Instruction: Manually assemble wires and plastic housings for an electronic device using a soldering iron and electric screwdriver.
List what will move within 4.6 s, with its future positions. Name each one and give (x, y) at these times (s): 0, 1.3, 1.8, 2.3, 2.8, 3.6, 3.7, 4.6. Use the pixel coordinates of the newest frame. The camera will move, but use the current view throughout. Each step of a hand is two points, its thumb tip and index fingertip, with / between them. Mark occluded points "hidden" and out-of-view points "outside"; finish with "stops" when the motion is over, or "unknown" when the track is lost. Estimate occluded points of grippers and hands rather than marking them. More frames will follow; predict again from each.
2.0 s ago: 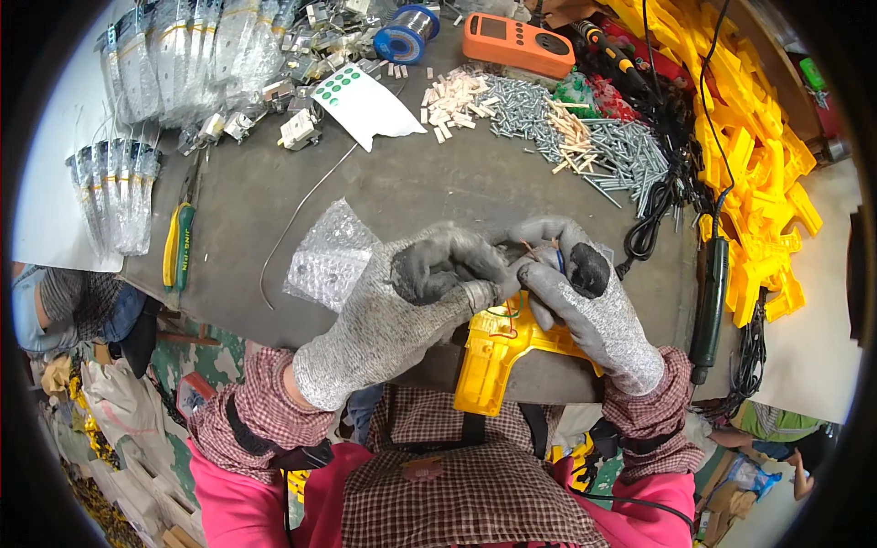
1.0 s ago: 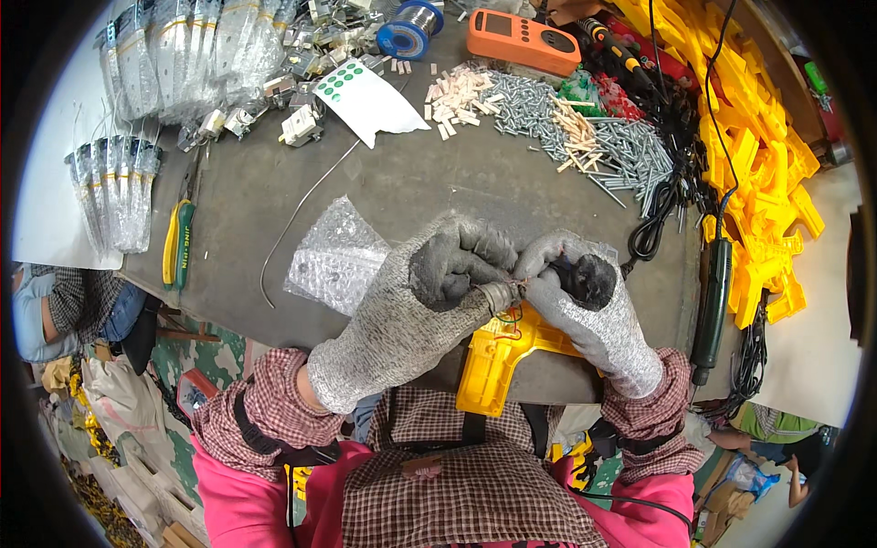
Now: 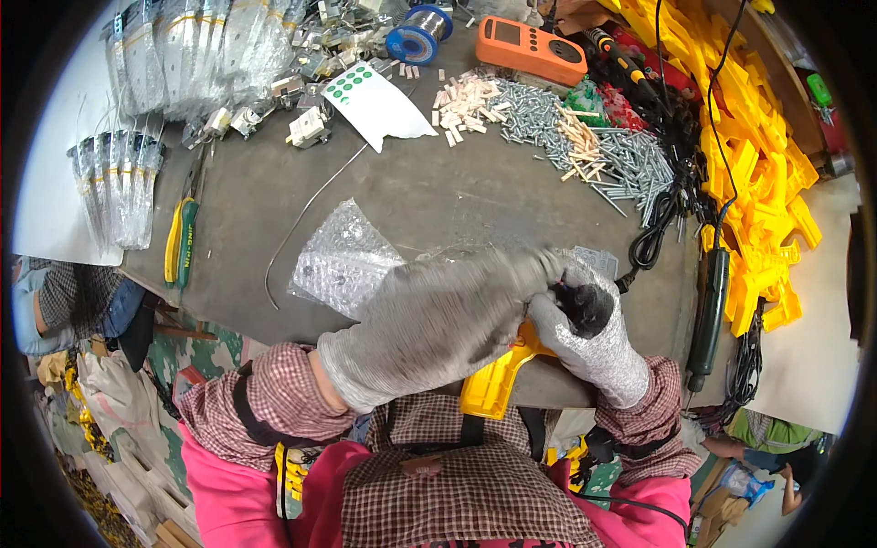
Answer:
left hand: (511, 313)/(530, 247) (509, 337)/(559, 270) (497, 303)/(527, 216) (503, 312)/(529, 217) (495, 308)/(519, 239) (465, 322)/(514, 259) (471, 336)/(515, 275) (449, 325)/(491, 295)
right hand: (531, 308)/(529, 298) (533, 323)/(538, 291) (534, 322)/(532, 287) (534, 323)/(532, 289) (527, 310)/(528, 278) (571, 305)/(561, 283) (564, 305)/(557, 283) (520, 324)/(516, 301)

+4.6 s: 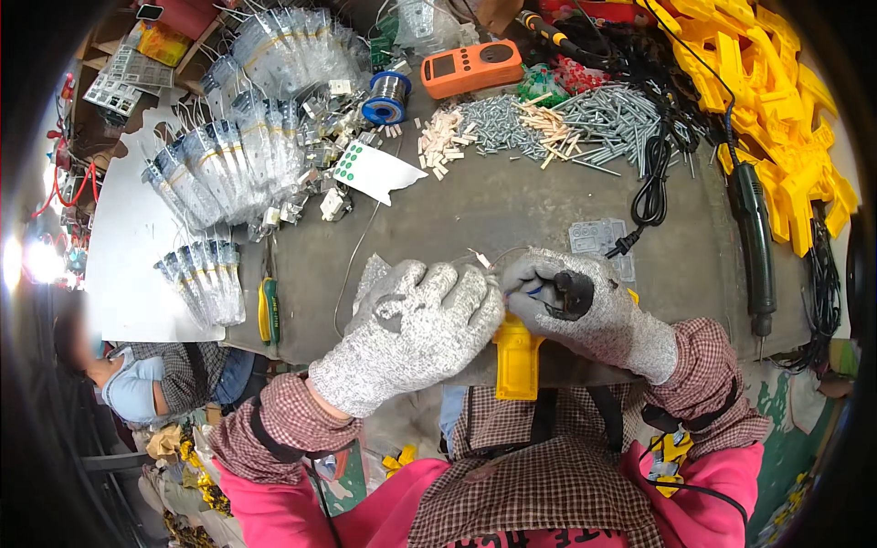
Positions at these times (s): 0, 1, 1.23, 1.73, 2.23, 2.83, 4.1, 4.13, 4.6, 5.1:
small pale insulating sleeve: hidden hidden hidden hidden hidden (474, 280) (511, 281) (512, 281) (515, 275) hidden
left hand: (459, 324)/(484, 292) (499, 303)/(487, 299) (495, 292)/(490, 309) (490, 294)/(483, 315) (424, 192)/(436, 173) (473, 293)/(471, 267) (510, 303)/(510, 279) (510, 294)/(508, 272) (480, 265)/(474, 248) (454, 261)/(446, 241)
right hand: (514, 310)/(508, 291) (513, 300)/(508, 288) (514, 299)/(511, 289) (515, 298)/(515, 286) (521, 284)/(519, 278) (522, 289)/(517, 281) (524, 297)/(506, 264) (525, 295)/(507, 262) (525, 285)/(530, 279) (531, 291)/(524, 259)

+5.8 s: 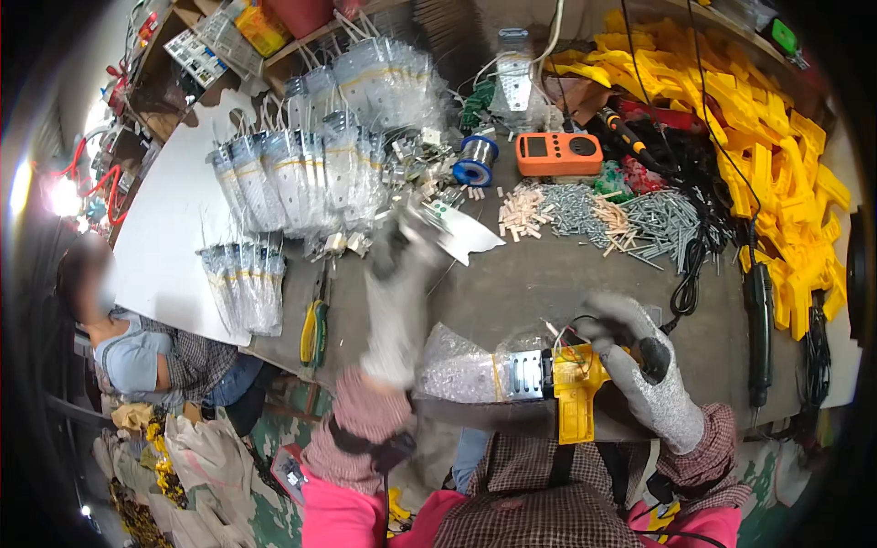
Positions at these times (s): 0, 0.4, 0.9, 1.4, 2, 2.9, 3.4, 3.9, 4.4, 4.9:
small metal thermostat switch: (411, 219) (571, 394) hidden hidden (486, 377) hidden hidden hidden (487, 376) (535, 397)
left hand: (428, 238)/(422, 221) (566, 396)/(567, 364) (429, 405)/(457, 386) (513, 514)/(525, 511) (490, 383)/(504, 332) (485, 375)/(500, 339) (484, 376)/(502, 344) (494, 379)/(512, 346) (493, 392)/(514, 352) (554, 444)/(587, 380)
right hand: (603, 359)/(594, 307) (552, 416)/(561, 317) (702, 426)/(723, 411) (623, 492)/(613, 480) (638, 418)/(624, 396) (611, 437)/(599, 414) (603, 441)/(599, 408) (581, 416)/(562, 375) (584, 419)/(567, 376) (580, 436)/(576, 407)

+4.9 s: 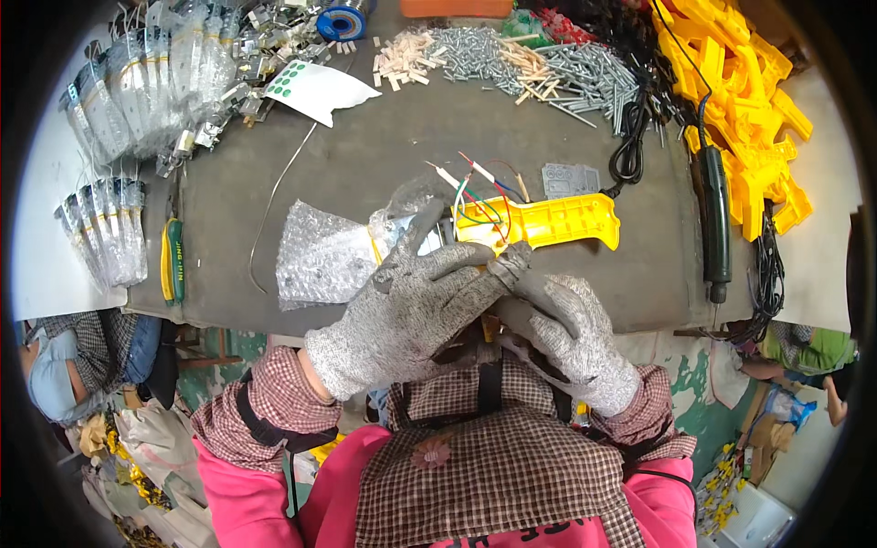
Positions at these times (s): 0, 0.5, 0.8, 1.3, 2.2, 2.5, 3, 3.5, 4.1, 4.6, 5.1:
small metal thermostat switch: (448, 289) (518, 310) (502, 304) stops
black and orange soldering iron: outside outside outside outside (645, 261) (648, 262) (646, 261) (612, 236) (647, 156) (526, 79) (599, 112)
long strand of solder wire: (267, 203) (267, 203) (279, 192) (348, 160) (351, 163) (357, 167) (345, 165) (342, 160) (337, 159) (349, 150) hidden
left hand: (484, 351)/(520, 260) (441, 344)/(472, 271) (247, 311)/(262, 285) (434, 245)/(458, 223) (438, 217)/(450, 165) (443, 225)/(455, 173) (419, 215)/(433, 158) (410, 207)/(417, 147) (418, 207)/(414, 131) (404, 221)/(404, 142) (441, 215)/(431, 128)
right hand: (516, 337)/(508, 298) (526, 335)/(516, 292) (601, 113)/(589, 80) outside (681, 311)/(689, 277) (693, 303)/(698, 280) (687, 308)/(695, 286) (661, 314)/(671, 264) (678, 239)/(683, 195) (494, 185)/(492, 139) (551, 207)/(588, 170)

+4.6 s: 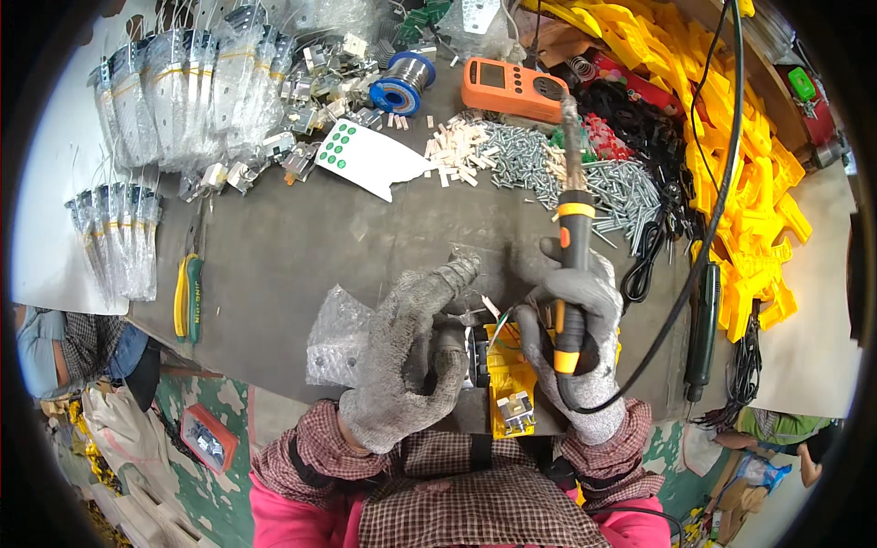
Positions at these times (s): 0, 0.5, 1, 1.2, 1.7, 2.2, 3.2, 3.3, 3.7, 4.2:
black and orange soldering iron: (574, 226) (628, 267) (644, 380) (645, 379) (654, 379) (646, 378) (684, 347) (688, 324) (629, 330) (619, 325)
long strand of solder wire: (393, 247) hidden hidden hidden hidden hidden (399, 256) (387, 259) (421, 273) (426, 269)
left hand: (441, 333)/(458, 269) (477, 336)/(489, 271) (477, 325)/(494, 270) (482, 326)/(492, 270) (478, 321)/(494, 267) (485, 323)/(495, 263) (408, 351)/(415, 314) (397, 369)/(412, 332) (456, 415)/(480, 402) (459, 407)/(499, 372)
right hand: (524, 310)/(534, 280) (568, 339)/(606, 317) (691, 429)/(684, 388) (689, 426)/(671, 392) (688, 420)/(680, 395) (695, 422)/(673, 390) (702, 350)/(710, 335) (696, 325)/(708, 307) (680, 291)/(653, 299) (636, 312)/(651, 284)

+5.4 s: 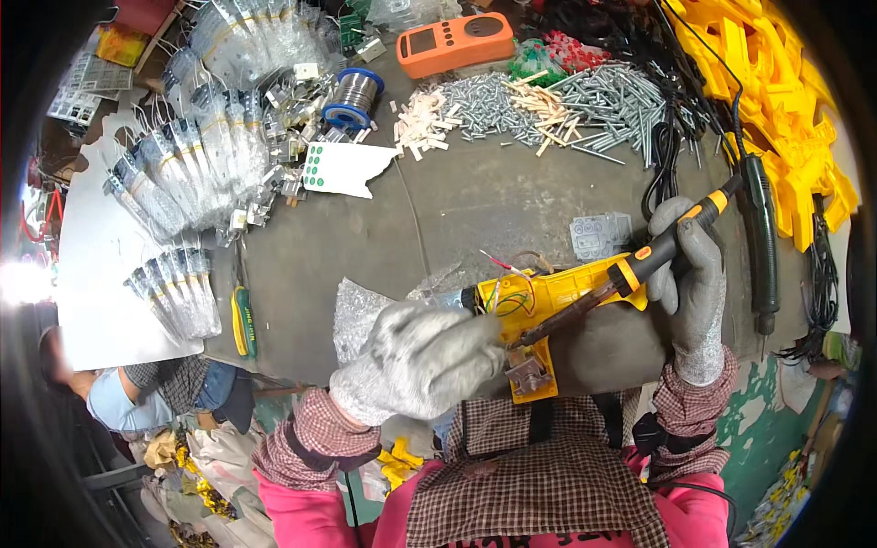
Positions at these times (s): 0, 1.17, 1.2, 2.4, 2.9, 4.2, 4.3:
black and orange soldering iron: (632, 270) (629, 277) (628, 278) (629, 279) (649, 274) stops
left hand: (467, 368)/(490, 346) (475, 351)/(498, 310) (477, 349)/(500, 305) (482, 375)/(522, 327) (470, 380)/(527, 327) (483, 380)/(521, 330) (480, 379)/(519, 330)
right hand: (690, 210)/(659, 224) (688, 218)/(658, 234) (688, 219)/(658, 235) (687, 231)/(661, 243) (712, 218)/(683, 230) (704, 225)/(672, 233) (710, 223)/(676, 234)

